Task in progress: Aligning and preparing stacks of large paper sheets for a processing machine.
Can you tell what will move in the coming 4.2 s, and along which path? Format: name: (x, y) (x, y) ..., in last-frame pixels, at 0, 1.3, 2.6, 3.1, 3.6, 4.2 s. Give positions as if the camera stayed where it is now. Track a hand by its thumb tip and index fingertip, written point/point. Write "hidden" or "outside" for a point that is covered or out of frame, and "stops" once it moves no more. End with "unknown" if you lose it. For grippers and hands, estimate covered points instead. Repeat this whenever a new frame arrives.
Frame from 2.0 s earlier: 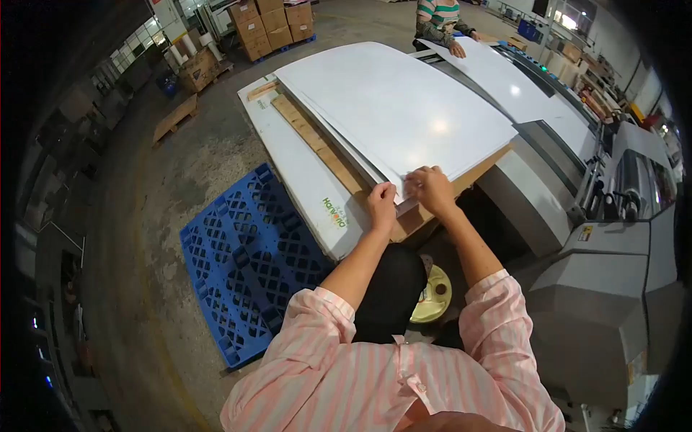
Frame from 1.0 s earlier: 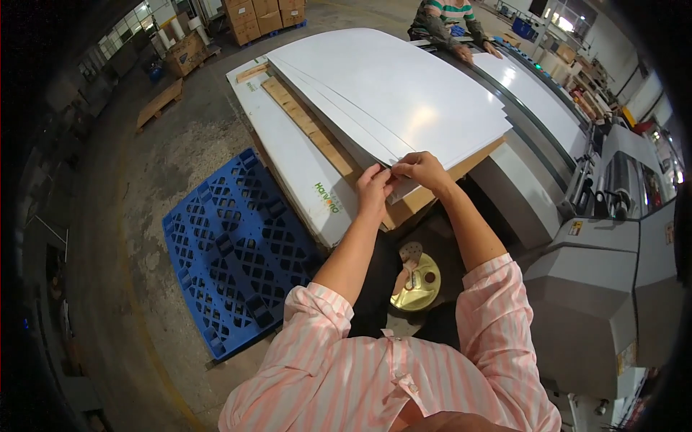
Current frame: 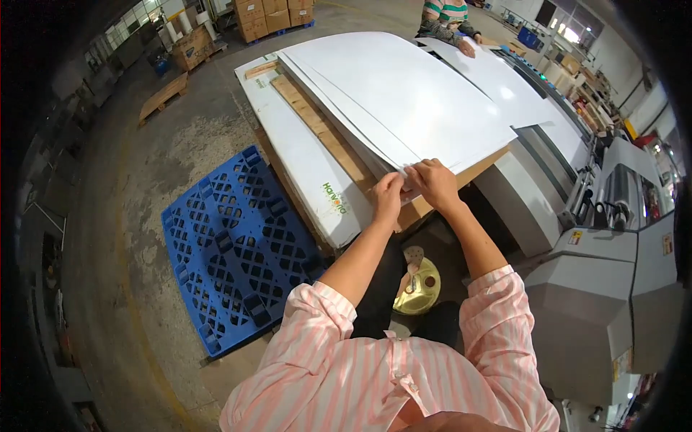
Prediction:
stack of large white paper sheets: (396, 99) (409, 115) (398, 98) (397, 100) (394, 97) (400, 102)
left hand: (400, 175)/(407, 177) (398, 170)/(401, 163) (401, 167)/(398, 162) (397, 175)/(400, 174) (394, 177)/(394, 169) (413, 193)/(412, 179)
right hand: (408, 173)/(414, 170) (410, 165)/(411, 164) (415, 162)/(420, 165) (420, 174)/(425, 175) (423, 153)/(425, 155) (431, 175)/(432, 174)

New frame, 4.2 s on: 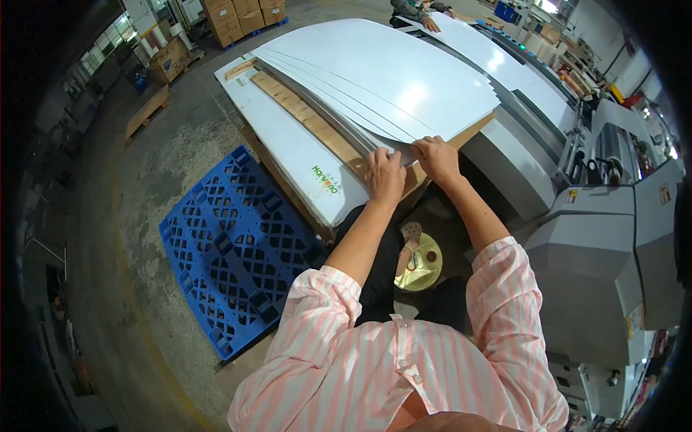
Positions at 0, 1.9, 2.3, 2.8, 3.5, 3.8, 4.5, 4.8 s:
left hand: (401, 170)/(397, 156) (391, 145)/(383, 144) (389, 144)/(391, 139) (391, 149)/(374, 139) (389, 144)/(385, 139) (387, 144)/(376, 139) (392, 148)/(394, 150) (392, 143)/(396, 142)
right hand: (416, 150)/(417, 149) (416, 139)/(416, 137) (406, 147)/(405, 142) (416, 143)/(415, 143) (404, 146)/(410, 147) (409, 145)/(411, 141) (412, 144)/(410, 139) (406, 144)/(409, 145)

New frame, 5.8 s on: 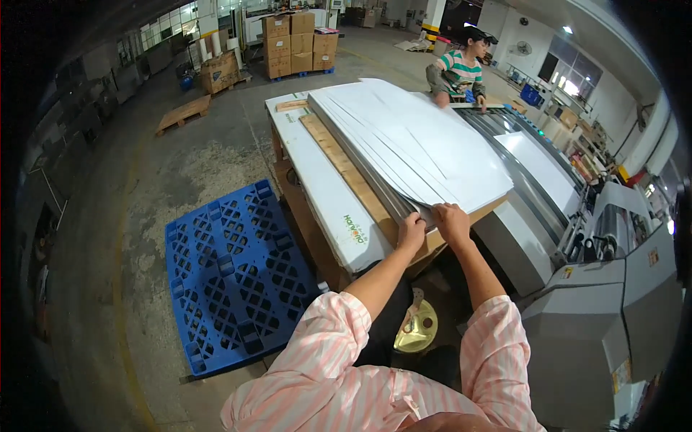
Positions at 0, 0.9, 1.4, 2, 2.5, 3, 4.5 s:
stack of large white paper sheets: (411, 146) (401, 137) (423, 154) (437, 161) (433, 156) (437, 158) (442, 163)
left hand: (424, 218)/(422, 222) (409, 205)/(413, 212) (394, 197)/(397, 201) (412, 191)/(411, 196) (410, 195)/(406, 199) (407, 192)/(407, 200) (406, 202)/(405, 206)
right hand: (436, 211)/(437, 211) (420, 223)/(418, 218) (431, 321)/(433, 316) (453, 344)/(450, 347) (440, 343)/(437, 345) (437, 343)/(433, 345) (417, 355)/(416, 355)

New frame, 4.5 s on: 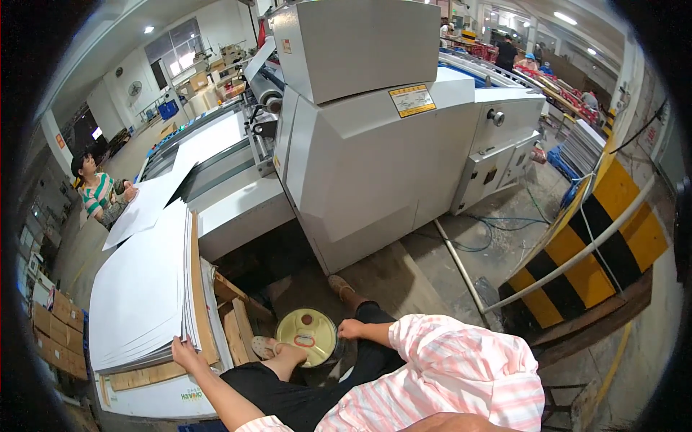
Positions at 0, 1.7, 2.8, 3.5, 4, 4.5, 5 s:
stack of large white paper sheets: (143, 289) (145, 289) (145, 287) (137, 300) (135, 312) (126, 318) (128, 325)
left hand: (173, 336)/(178, 336) (174, 337)/(177, 335) (173, 334)/(175, 333) (184, 331)/(188, 328) (178, 333)/(182, 330) (183, 326)/(185, 324) (168, 344)/(170, 337)
right hand: (338, 336)/(340, 336) (338, 336)/(340, 336) (339, 336)/(341, 335) (344, 331)/(346, 331) (252, 317)/(253, 320) (180, 319)/(178, 314) (176, 319)/(174, 315)

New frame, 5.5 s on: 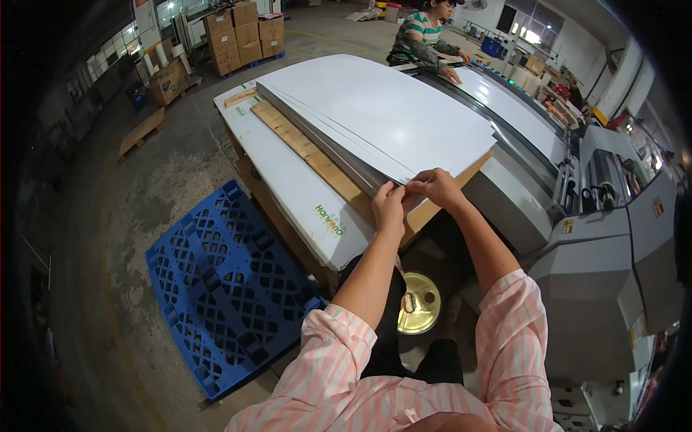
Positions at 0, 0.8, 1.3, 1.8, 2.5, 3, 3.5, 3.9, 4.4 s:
stack of large white paper sheets: (378, 117) (378, 116) (377, 115) (379, 113) (376, 113) (377, 117) (394, 119) (404, 123) (408, 119)
left hand: (399, 185)/(396, 181) (407, 184)/(394, 178) (401, 182)/(405, 182) (405, 186)/(409, 189) (405, 192)/(409, 184) (386, 181)/(393, 180) (403, 185)/(403, 180) (396, 184)/(383, 177) (392, 179)/(396, 178)
right hand: (412, 187)/(414, 185) (411, 183)/(414, 184) (417, 173)/(425, 177) (416, 173)/(426, 177) (423, 174)/(426, 173) (411, 186)/(416, 186) (415, 184)/(416, 185) (411, 186)/(416, 187) (406, 185)/(413, 183)

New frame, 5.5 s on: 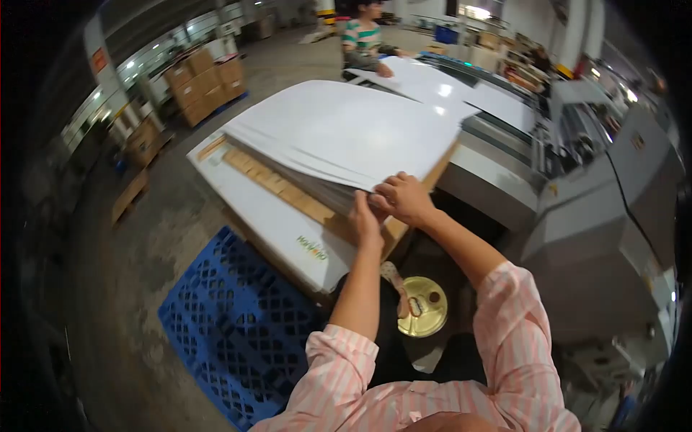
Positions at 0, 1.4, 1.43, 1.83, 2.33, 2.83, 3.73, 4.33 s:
stack of large white paper sheets: (346, 134) (340, 138) (340, 139) (335, 132) (336, 142) stops
left hand: (362, 193)/(373, 195) (366, 214)/(356, 203) (370, 215)/(358, 203) (377, 221)/(367, 207) (364, 201)/(355, 197) (362, 199)/(368, 195) (373, 203)/(380, 206) (371, 200)/(378, 201)
right hand: (379, 199)/(381, 193) (384, 185)/(385, 184) (384, 185)/(385, 184) (385, 158)/(385, 157) (386, 191)/(387, 190) (377, 198)/(384, 196) (379, 177)/(384, 176) (382, 195)/(389, 195)

